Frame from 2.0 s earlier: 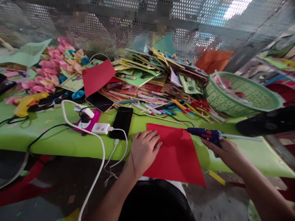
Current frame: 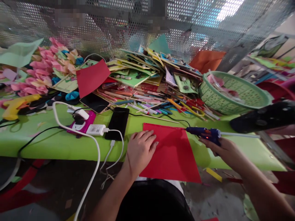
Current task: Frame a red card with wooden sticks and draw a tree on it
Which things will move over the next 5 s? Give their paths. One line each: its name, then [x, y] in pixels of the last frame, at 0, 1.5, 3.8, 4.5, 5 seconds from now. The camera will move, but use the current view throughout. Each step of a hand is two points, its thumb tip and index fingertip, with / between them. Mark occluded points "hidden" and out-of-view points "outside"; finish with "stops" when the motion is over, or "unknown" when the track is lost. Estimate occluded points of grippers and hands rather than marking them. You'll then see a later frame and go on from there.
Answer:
blue hot glue gun: [208, 134] [210, 134] [230, 134] stops
thin wooden stick: [162, 119] [162, 119] [152, 117] [158, 125] [157, 125]
right hand: [200, 139]/[212, 150] [204, 140]/[215, 152] [165, 117]/[166, 119] [173, 126]/[173, 127] unknown

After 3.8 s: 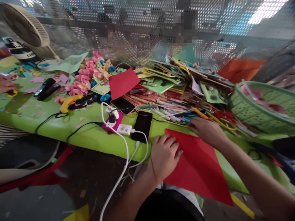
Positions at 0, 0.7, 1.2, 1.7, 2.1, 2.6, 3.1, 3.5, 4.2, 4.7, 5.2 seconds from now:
thin wooden stick: [176, 123] [183, 132] [183, 132] [182, 132] [181, 132] [183, 132] [192, 134] [194, 134] [194, 133] [192, 133] [196, 134]
left hand: [182, 150]/[181, 146] [182, 150]/[181, 145] [182, 150]/[181, 145] [181, 149]/[180, 145] [180, 148]/[180, 137] [180, 145]/[176, 132] [178, 144]/[175, 132] [178, 143]/[176, 131] [177, 143]/[175, 131] [176, 144]/[175, 132] [176, 142]/[175, 129]
right hand: [190, 125]/[189, 127] [200, 136]/[198, 137] unknown

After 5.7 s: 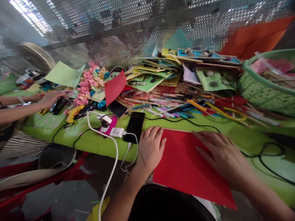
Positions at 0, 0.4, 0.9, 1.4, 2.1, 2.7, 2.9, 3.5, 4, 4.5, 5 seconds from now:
thin wooden stick: [182, 131] [180, 130] [178, 130] [184, 130] [183, 130] [180, 130] [180, 130] [185, 130] [182, 131] [181, 131] [168, 139]
left hand: [164, 137]/[164, 128] [165, 138]/[164, 128] [161, 135]/[160, 124] [161, 136]/[163, 127] [162, 137]/[162, 128] [161, 137]/[160, 128] [161, 137]/[160, 128] [161, 137]/[161, 128] [162, 138]/[161, 128] [162, 137]/[160, 127] [168, 153]/[169, 140]
right hand: [199, 146]/[193, 134] [199, 147]/[194, 134] [201, 148]/[197, 130] [210, 144]/[203, 132] [206, 145]/[201, 133] [205, 147]/[198, 135] [205, 146]/[199, 134] [212, 142]/[206, 135] [211, 149]/[203, 134] [211, 147]/[205, 132] [221, 165]/[212, 152]

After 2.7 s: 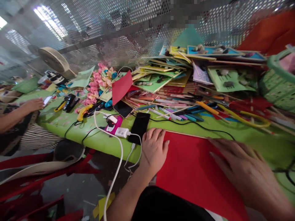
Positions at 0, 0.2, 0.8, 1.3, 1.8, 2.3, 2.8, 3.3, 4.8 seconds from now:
red paper card: [194, 172] [194, 172] [194, 172] [194, 172] [194, 172] [195, 170] [191, 177] [192, 174] [194, 174]
thin wooden stick: [187, 134] [187, 134] [191, 135] [189, 135] [188, 135] [192, 139] stops
left hand: [166, 139]/[166, 131] [166, 140]/[166, 130] [166, 140]/[167, 130] [167, 141]/[166, 131] [167, 140]/[165, 129] [173, 157]/[175, 144] [170, 173]/[173, 161] [163, 164]/[169, 158] [175, 147]/[170, 133]
right hand: [215, 154]/[208, 140] [216, 153]/[209, 139] [224, 149]/[217, 140] [222, 156]/[214, 139] [222, 155]/[215, 137] [234, 177]/[223, 160] [214, 166]/[207, 149] [206, 150]/[196, 137] [227, 173]/[220, 160]

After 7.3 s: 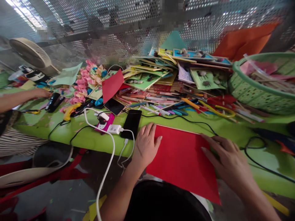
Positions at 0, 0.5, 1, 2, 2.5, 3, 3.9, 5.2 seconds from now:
right hand: [205, 148]/[202, 134] [205, 148]/[202, 133] [204, 147]/[201, 134] [204, 148]/[205, 133] [204, 148]/[205, 133] [205, 147]/[205, 132] [206, 144]/[206, 133] [214, 142]/[217, 127]

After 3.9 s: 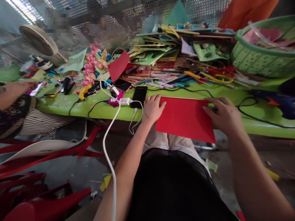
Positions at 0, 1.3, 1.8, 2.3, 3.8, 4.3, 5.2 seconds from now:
right hand: [204, 106]/[204, 99] [211, 103]/[215, 93] [127, 172]/[118, 158] [148, 109]/[146, 110] [176, 90]/[171, 82] [216, 103]/[211, 98] [206, 106]/[201, 100]

